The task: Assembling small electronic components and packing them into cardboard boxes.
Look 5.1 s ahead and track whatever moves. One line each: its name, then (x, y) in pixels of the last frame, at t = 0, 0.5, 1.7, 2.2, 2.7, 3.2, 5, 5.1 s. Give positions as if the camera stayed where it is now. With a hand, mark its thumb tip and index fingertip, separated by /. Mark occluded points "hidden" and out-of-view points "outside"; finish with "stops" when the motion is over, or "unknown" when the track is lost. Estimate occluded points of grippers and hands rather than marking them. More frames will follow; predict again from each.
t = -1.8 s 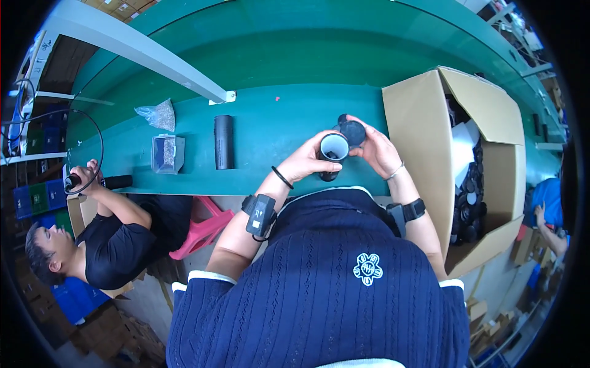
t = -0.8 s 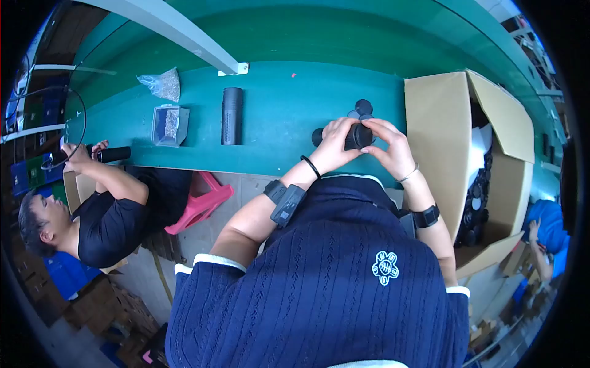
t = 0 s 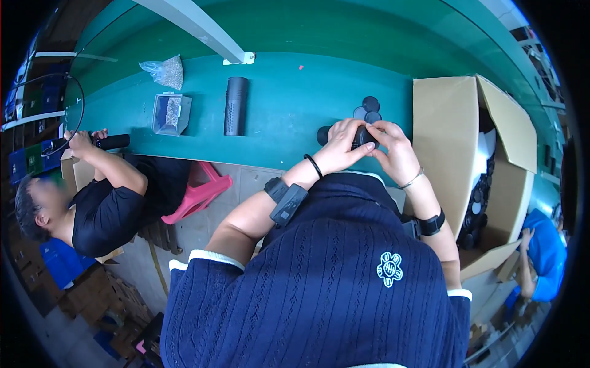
black cylindrical tube: (342, 136) (344, 136) (359, 72) (425, 41) (452, 61) stops
black cylindrical tube: (236, 106) (236, 106) (236, 106) (254, 95) (335, 90) stops
white sheet: hidden hidden hidden hidden (474, 165) (467, 153) (387, 161) (386, 160)
left hand: (371, 146)/(365, 123) (359, 147)/(356, 116) (294, 92)/(277, 77) (257, 119)/(237, 94) (331, 97)/(328, 69) (331, 103)/(330, 61) (376, 149)/(392, 150) (374, 149)/(391, 149)
right hand: (372, 152)/(371, 127) (363, 138)/(358, 123) (364, 98)/(376, 74) (410, 56)/(413, 45) (485, 176)/(485, 175) (470, 168)/(478, 164) (411, 155)/(407, 149) (410, 153)/(406, 147)

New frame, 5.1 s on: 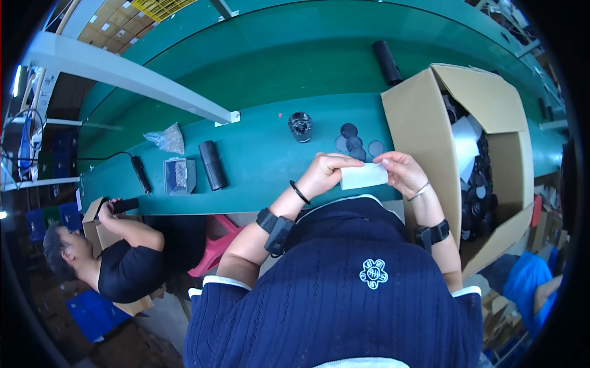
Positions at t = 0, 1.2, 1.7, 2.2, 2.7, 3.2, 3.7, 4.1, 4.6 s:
black cylindrical tube: (301, 127) (333, 155) (329, 161) (328, 176) (328, 178) (326, 176) (302, 163) (325, 167) (341, 172)
round black cap: (348, 131) (348, 131) (348, 131) (348, 131) (348, 131) (348, 131) (349, 129) (344, 137) (354, 149)
white sheet: (363, 176) (345, 141) (333, 154) (330, 175) (330, 177) (328, 175) (295, 150) (329, 156) (343, 160)
left hand: (347, 169)/(361, 164) (346, 162)/(338, 138) (340, 173)/(330, 144) (333, 193)/(325, 181) (334, 194)/(326, 185) (337, 189)/(328, 157) (311, 161)/(298, 142) (338, 173)/(334, 144) (352, 182)/(352, 153)
right hand: (381, 162)/(376, 158) (363, 136)/(352, 134) (347, 163)/(337, 152) (346, 185)/(340, 178) (343, 188)/(339, 181) (342, 178)/(332, 170) (356, 122)/(358, 120) (350, 130)/(347, 127) (363, 162)/(349, 134)

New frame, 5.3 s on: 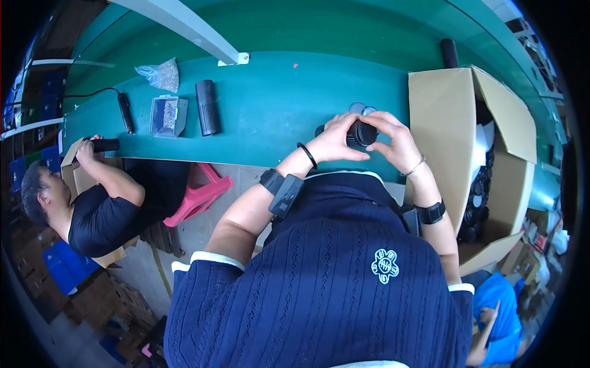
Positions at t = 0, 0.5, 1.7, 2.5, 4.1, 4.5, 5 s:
black cylindrical tube: (345, 134) (343, 132) (339, 133) (340, 59) (434, 44) stops
round black cap: (366, 132) (367, 130) (350, 135) hidden hidden hidden hidden
white sheet: hidden hidden hidden hidden (477, 153) (402, 140) (395, 149)
left hand: (367, 154)/(363, 118) (369, 145)/(365, 121) (360, 147)/(356, 110) (256, 80)/(258, 78) (356, 101)/(357, 82) (393, 118)/(402, 120) (387, 139)/(391, 132)
right hand: (373, 148)/(364, 120) (371, 149)/(365, 119) (354, 136)/(346, 123) (345, 91)/(357, 68) (494, 166)/(495, 161) (413, 177)/(411, 168) (410, 158)/(421, 132)

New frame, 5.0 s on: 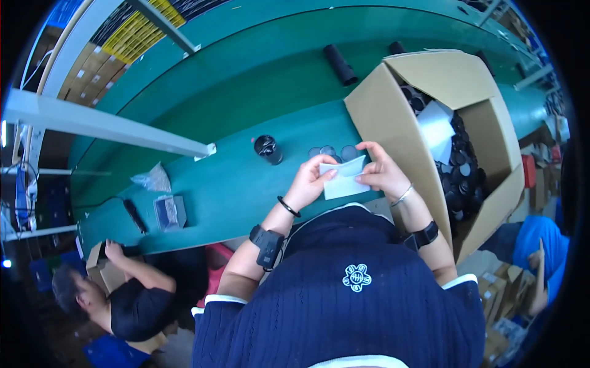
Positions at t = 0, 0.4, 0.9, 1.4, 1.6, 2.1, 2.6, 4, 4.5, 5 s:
black cylindrical tube: (268, 149) (268, 149) (268, 149) (305, 168) (305, 173) (304, 175) (306, 177) (306, 192) (303, 188) (296, 186)
white sheet: (344, 178) (341, 188) (340, 171) (319, 152) (318, 157) (307, 165) (304, 173) (309, 191) (304, 187) (290, 180)
left hand: (334, 173)/(335, 165) (323, 184)/(331, 176) (289, 175)/(266, 160) (317, 179)/(304, 151) (319, 179)/(309, 156) (322, 178)/(309, 156) (320, 183)/(302, 158) (314, 207)/(309, 201) (308, 202)/(307, 196) (304, 191)/(292, 171)
right hand: (358, 179)/(360, 151) (351, 180)/(349, 174) (356, 161)/(351, 158) (332, 141)/(326, 137) (332, 146)/(326, 143) (322, 160)/(310, 157) (315, 175)/(302, 170) (321, 202)/(316, 195) (333, 144)/(331, 142) (326, 145)/(324, 140)

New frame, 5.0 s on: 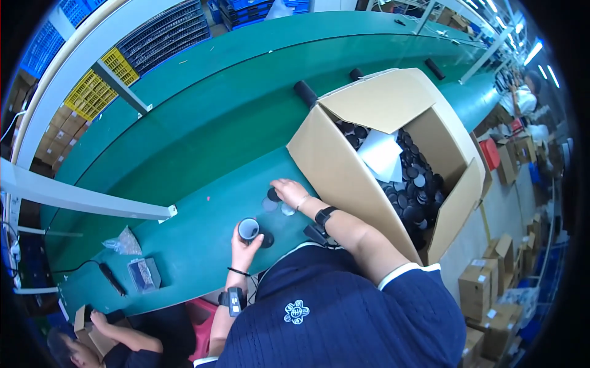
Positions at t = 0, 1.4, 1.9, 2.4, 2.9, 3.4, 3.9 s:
black cylindrical tube: (254, 233) (253, 229) (266, 224) (256, 231) stops
round black cap: (274, 194) (276, 201) (274, 206) (254, 225) (259, 225) (252, 227) (252, 225)
white sheet: (248, 228) (252, 223) (267, 220) hidden hidden hidden hidden
left hand: (263, 236)/(249, 220) (263, 234)/(247, 214) (275, 232)/(258, 212) (279, 233)/(262, 211) (287, 233)/(264, 210) (276, 238)/(259, 213) (272, 230)/(257, 213)
right hand: (277, 189)/(275, 185) (284, 198)/(267, 191) (292, 198)/(273, 190) (275, 227)/(258, 213) (282, 226)/(266, 211) (275, 229)/(259, 212) (272, 229)/(254, 216)

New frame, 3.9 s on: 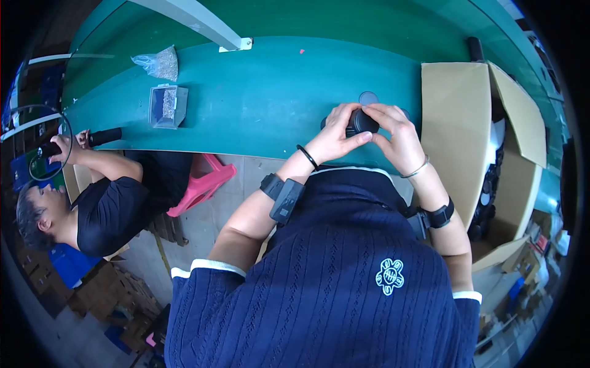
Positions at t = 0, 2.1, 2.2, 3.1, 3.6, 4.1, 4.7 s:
black cylindrical tube: (348, 123) (349, 123) (349, 123) (360, 115) (339, 133) (360, 127) (338, 116)
round black cap: (366, 121) (372, 124) (372, 124) (377, 117) (344, 134) (373, 124) (388, 99)
left hand: (370, 138)/(361, 106) (375, 139)/(369, 111) (375, 139)/(369, 111) (378, 131)/(373, 107) (354, 145)/(349, 107) (368, 144)/(365, 111) (351, 129)/(341, 96)
right hand: (374, 137)/(367, 110) (377, 142)/(372, 113) (377, 142)/(373, 113) (375, 138)/(375, 111) (345, 131)/(338, 117) (372, 146)/(363, 112) (385, 108)/(386, 91)

